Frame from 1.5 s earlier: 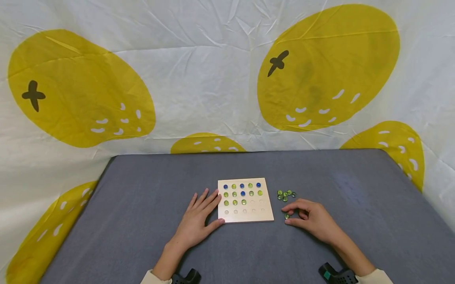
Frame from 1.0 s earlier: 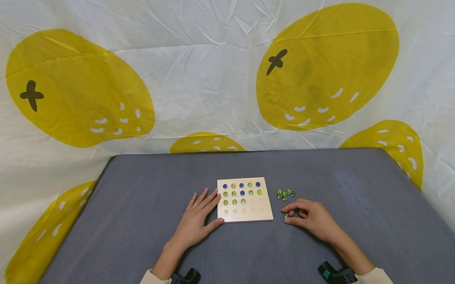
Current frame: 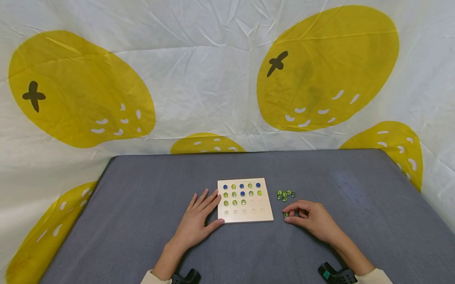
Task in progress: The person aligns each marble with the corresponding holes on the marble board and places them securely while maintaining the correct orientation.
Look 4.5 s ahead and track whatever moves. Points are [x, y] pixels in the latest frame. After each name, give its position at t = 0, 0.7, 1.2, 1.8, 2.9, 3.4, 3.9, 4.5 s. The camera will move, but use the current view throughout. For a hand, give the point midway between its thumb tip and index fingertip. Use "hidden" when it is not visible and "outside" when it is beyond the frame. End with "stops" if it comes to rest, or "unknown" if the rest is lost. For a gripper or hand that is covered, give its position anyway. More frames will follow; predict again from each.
green glass marble: [287, 215] [283, 209] [274, 205] [264, 203] [254, 200] stops
right hand: [289, 218] [286, 211] [278, 209] [266, 207] [257, 204] stops

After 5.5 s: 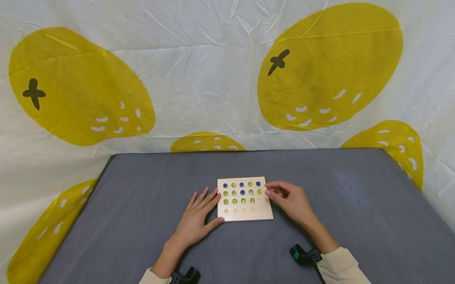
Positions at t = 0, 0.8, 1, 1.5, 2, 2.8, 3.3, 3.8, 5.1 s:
dark green glass marble: [293, 192] [293, 192] [293, 192] [293, 192] [294, 192] [294, 191] [294, 192] [294, 191] [283, 188]
right hand: [270, 191] [292, 185] [297, 185] [301, 190] [299, 194] [298, 193] [298, 194] [299, 193] [288, 191]

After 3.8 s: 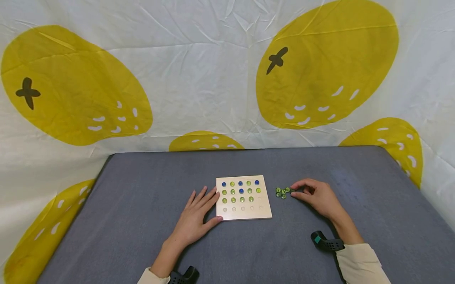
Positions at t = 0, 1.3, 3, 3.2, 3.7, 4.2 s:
dark green glass marble: [292, 190] [281, 188] [261, 198] stops
right hand: [297, 192] [286, 190] [266, 201] stops

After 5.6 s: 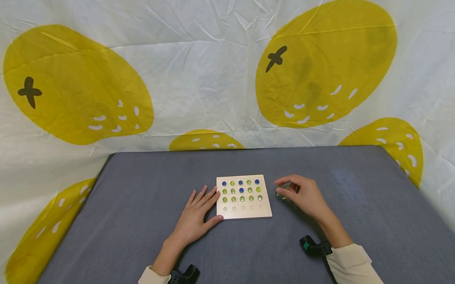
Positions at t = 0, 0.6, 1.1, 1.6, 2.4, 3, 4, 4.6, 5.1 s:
green glass marble: [284, 197] [284, 197] [284, 196] [284, 197] [285, 201] [283, 200] [273, 192] [260, 195] [247, 198]
right hand: [281, 189] [288, 193] [289, 198] [289, 201] [289, 203] [286, 202] [276, 194] [263, 197] [250, 200]

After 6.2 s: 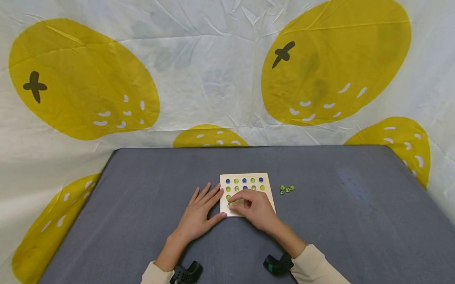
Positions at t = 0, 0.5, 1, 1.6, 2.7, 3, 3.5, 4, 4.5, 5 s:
right hand: [233, 206] [232, 207] [232, 208] [232, 208] [248, 197] [260, 192] [273, 189] [284, 190] [286, 193] [288, 194]

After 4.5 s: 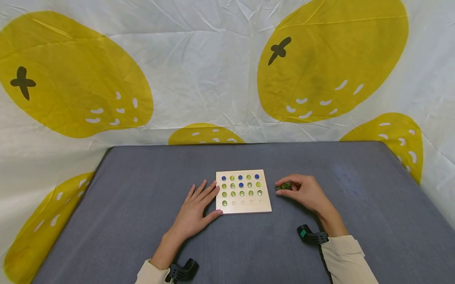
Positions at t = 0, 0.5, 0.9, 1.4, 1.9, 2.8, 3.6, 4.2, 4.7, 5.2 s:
green glass marble: [278, 185] [278, 185] [278, 185] [276, 184] [276, 185] [275, 190] [266, 191] [248, 196] [238, 200] [234, 202]
right hand: [282, 190] [283, 191] [283, 192] [282, 190] [281, 186] [280, 193] [270, 193] [253, 198] [242, 202] [237, 204]

